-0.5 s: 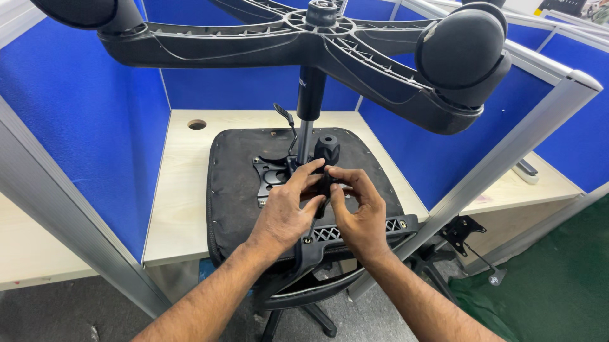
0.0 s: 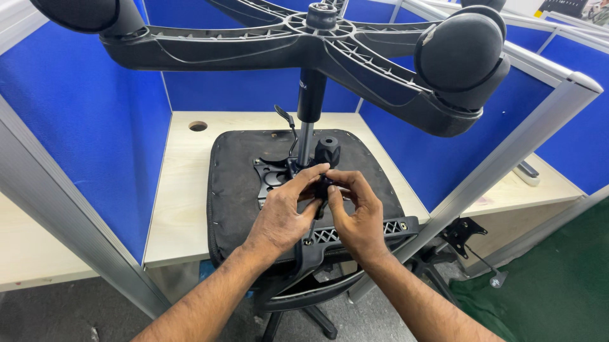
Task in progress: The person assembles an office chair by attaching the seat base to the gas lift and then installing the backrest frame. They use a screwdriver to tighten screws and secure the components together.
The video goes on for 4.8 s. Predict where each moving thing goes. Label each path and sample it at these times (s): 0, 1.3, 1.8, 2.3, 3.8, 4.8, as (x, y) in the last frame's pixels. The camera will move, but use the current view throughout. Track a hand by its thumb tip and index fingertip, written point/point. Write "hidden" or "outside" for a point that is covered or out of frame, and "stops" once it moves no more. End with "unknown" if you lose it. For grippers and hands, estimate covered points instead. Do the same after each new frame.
right hand: (329, 190)/(329, 177) (315, 193)/(326, 178) (319, 191)/(328, 175) (321, 192)/(330, 177) (314, 188)/(330, 177) (315, 192)/(328, 175)

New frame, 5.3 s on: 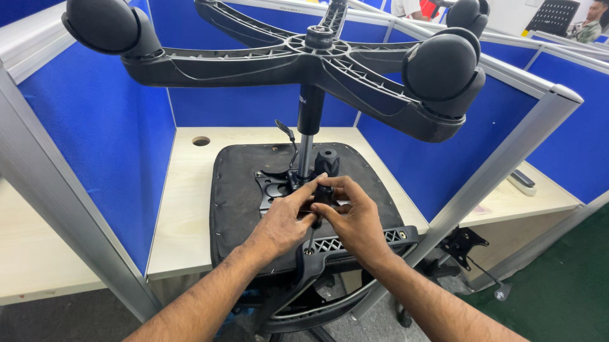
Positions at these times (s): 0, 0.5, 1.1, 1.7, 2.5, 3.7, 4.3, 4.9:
left hand: (320, 214)/(322, 174) (321, 215)/(315, 169) (324, 214)/(320, 177) (328, 215)/(317, 171) (316, 213)/(331, 182) (324, 210)/(319, 189) (324, 213)/(330, 196) (329, 213)/(324, 172)

